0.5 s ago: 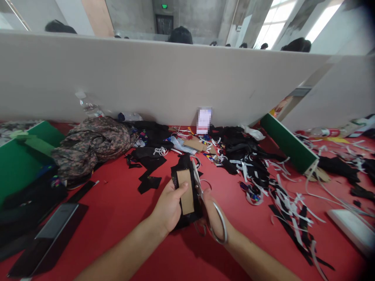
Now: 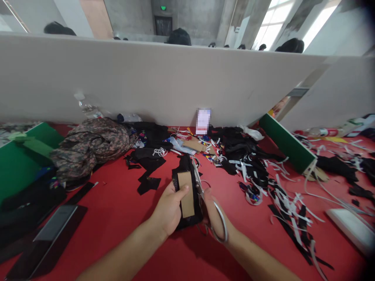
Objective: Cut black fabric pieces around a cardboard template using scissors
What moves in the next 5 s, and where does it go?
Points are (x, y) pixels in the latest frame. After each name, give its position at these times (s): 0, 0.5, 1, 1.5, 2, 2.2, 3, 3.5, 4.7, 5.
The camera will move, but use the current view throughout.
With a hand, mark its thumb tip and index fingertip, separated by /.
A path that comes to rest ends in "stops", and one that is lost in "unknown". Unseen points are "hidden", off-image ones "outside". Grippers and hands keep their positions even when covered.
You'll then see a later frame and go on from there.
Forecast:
large metal scissors: (203, 197) (204, 196) (204, 197) (204, 202) (200, 196) (200, 194) (214, 182) (214, 177) (204, 192) (205, 193)
rectangular cardboard template: (186, 194) (186, 195) (181, 188) (184, 195) (170, 187) (172, 188) (168, 186) (193, 222) (186, 199) (187, 198)
black fabric piece: (186, 187) (186, 189) (180, 185) (183, 187) (171, 184) (173, 186) (168, 182) (196, 211) (183, 192) (183, 195)
left hand: (191, 184)/(191, 179) (190, 184)/(192, 179) (186, 179)/(186, 171) (188, 181)/(186, 175) (174, 175)/(177, 170) (176, 176)/(182, 171) (172, 173)/(177, 167) (203, 206)/(206, 200) (188, 184)/(190, 178) (187, 184)/(191, 180)
right hand: (205, 189)/(195, 204) (208, 187)/(199, 204) (193, 197)/(188, 189) (188, 204)/(187, 188) (194, 191)/(189, 195) (196, 188)/(191, 195) (209, 191)/(204, 186) (206, 186)/(204, 178) (190, 199)/(195, 189) (191, 198)/(196, 189)

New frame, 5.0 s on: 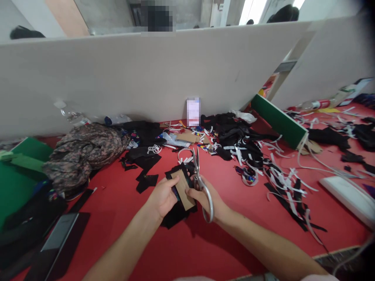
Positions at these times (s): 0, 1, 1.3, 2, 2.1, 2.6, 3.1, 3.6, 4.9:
large metal scissors: (199, 182) (190, 195) stops
rectangular cardboard template: (183, 190) (168, 180) (170, 181) (174, 184) stops
black fabric piece: (179, 187) (165, 177) (167, 178) (171, 180) stops
left hand: (182, 177)/(185, 172) (168, 167)/(167, 163) (169, 167)/(168, 163) (175, 170)/(174, 166) stops
right hand: (186, 189)/(191, 180) (189, 186)/(181, 200) (191, 185)/(182, 198) (193, 183)/(185, 201) (194, 183)/(185, 201) (194, 184)/(184, 199) (194, 185)/(186, 203) (194, 185)/(186, 202) (194, 185)/(192, 205)

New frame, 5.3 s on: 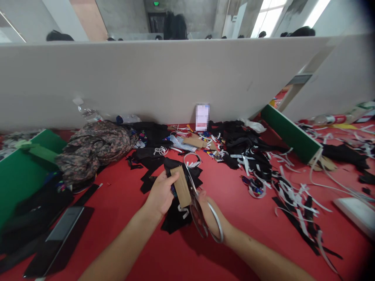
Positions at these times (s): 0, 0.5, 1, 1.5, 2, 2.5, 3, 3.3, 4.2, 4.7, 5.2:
large metal scissors: (197, 201) (198, 199) (199, 199) (199, 198) (199, 198) (200, 198) (201, 196) (201, 194) (227, 195) stops
rectangular cardboard template: (181, 187) (183, 188) (183, 189) (185, 191) (185, 192) (187, 194) (187, 196) (187, 196) (173, 206) stops
black fabric piece: (178, 182) (179, 182) (180, 183) (181, 185) (182, 186) (183, 188) (184, 189) (183, 189) (179, 198) stops
left hand: (181, 173)/(180, 169) (183, 174)/(181, 170) (184, 174)/(183, 170) (186, 176)/(185, 172) (187, 176)/(187, 173) (188, 178)/(188, 174) (190, 179)/(189, 177) (188, 178)/(189, 175) (183, 189)/(189, 182) stops
right hand: (200, 191)/(192, 209) (201, 189)/(191, 207) (202, 189)/(194, 209) (202, 189)/(193, 206) (204, 188)/(197, 209) (205, 187)/(197, 206) (206, 186)/(197, 204) (206, 184)/(194, 198) (233, 193)/(228, 207) (241, 197)/(234, 209) (239, 197)/(232, 209)

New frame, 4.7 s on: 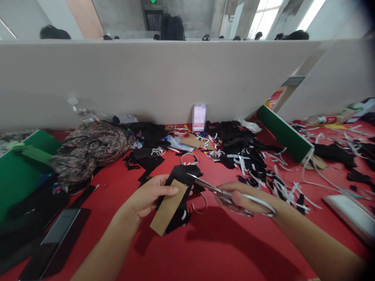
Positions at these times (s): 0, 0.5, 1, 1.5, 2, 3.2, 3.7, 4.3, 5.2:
large metal scissors: (226, 196) (225, 195) (219, 190) (220, 191) (213, 189) stops
rectangular cardboard template: (169, 208) (169, 207) (167, 205) (167, 205) (166, 204) (164, 200) (164, 201) (165, 202) (169, 203)
black fabric piece: (176, 198) (176, 198) (174, 196) (174, 197) (173, 195) (171, 193) (171, 193) (172, 193) (174, 197)
left hand: (179, 192)/(185, 182) (180, 191)/(186, 184) (178, 189)/(185, 182) (177, 189)/(184, 183) (177, 187)/(184, 180) (175, 184)/(181, 179) (175, 185)/(182, 179) (176, 186)/(182, 181) (179, 188)/(187, 183)
right hand: (236, 196)/(229, 208) (234, 196)/(227, 208) (222, 194)/(219, 201) (233, 193)/(216, 201) (226, 188)/(209, 199) (220, 184)/(207, 196) (223, 181)/(212, 198) (225, 184)/(208, 197) (220, 186)/(211, 197)

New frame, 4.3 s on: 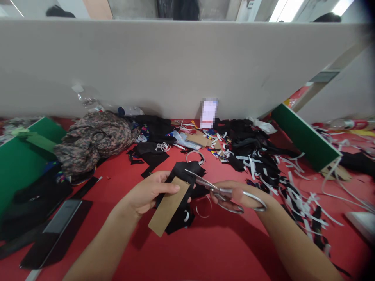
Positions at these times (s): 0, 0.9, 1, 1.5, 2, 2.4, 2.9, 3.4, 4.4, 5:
large metal scissors: (220, 192) (220, 192) (220, 194) (219, 206) (214, 206) (215, 207) (213, 207) (213, 208) stops
rectangular cardboard template: (169, 206) (172, 208) (172, 208) (172, 219) (171, 221) (171, 221) (172, 224) (172, 226) (173, 230) (172, 232)
black fabric piece: (176, 197) (179, 201) (179, 202) (179, 210) (178, 208) (177, 210) (179, 212) (179, 214) (181, 218) (180, 219)
left hand: (182, 189)/(188, 183) (184, 191)/(193, 186) (185, 192)/(193, 187) (183, 205)/(190, 200) (182, 206)/(189, 201) (181, 207)/(189, 201) (183, 210)/(190, 203) (184, 211)/(192, 205) (185, 214)/(193, 207) (184, 216)/(193, 209)
right hand: (238, 193)/(215, 203) (233, 194)/(218, 203) (233, 197)/(217, 205) (226, 208)/(216, 216) (216, 214)/(211, 217) (219, 208)/(213, 217) (220, 209)/(211, 217) (220, 211)/(210, 218) (222, 213)/(206, 218) (222, 215)/(208, 220)

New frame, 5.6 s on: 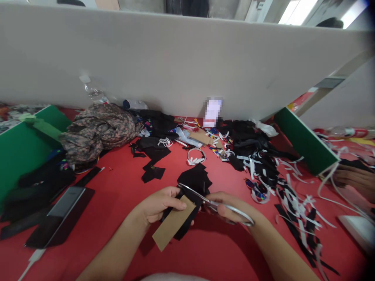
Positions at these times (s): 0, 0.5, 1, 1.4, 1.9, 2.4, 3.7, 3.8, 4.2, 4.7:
large metal scissors: (212, 205) (212, 206) (212, 206) (211, 206) (211, 205) (210, 206) (210, 205) (211, 202) (215, 184) (202, 186)
rectangular cardboard template: (173, 223) (175, 225) (174, 225) (174, 225) (173, 223) (174, 225) (174, 227) (174, 228) (183, 219) (185, 228)
black fabric piece: (182, 212) (183, 213) (183, 214) (182, 213) (181, 213) (182, 215) (183, 217) (183, 218) (184, 210) (187, 203)
left hand: (186, 209)/(194, 203) (187, 211)/(197, 205) (186, 210)/(196, 204) (186, 211)/(196, 204) (185, 208)/(195, 202) (186, 210)/(196, 204) (187, 213)/(198, 205) (187, 214)/(198, 206) (192, 206)/(195, 199) (195, 211)/(195, 190)
right hand: (222, 207)/(206, 214) (223, 210)/(206, 213) (223, 210)/(204, 213) (222, 207)/(208, 216) (221, 205)/(205, 214) (220, 206)/(204, 215) (220, 205)/(205, 215) (220, 201)/(205, 212) (201, 194)/(201, 181) (194, 205)/(190, 186)

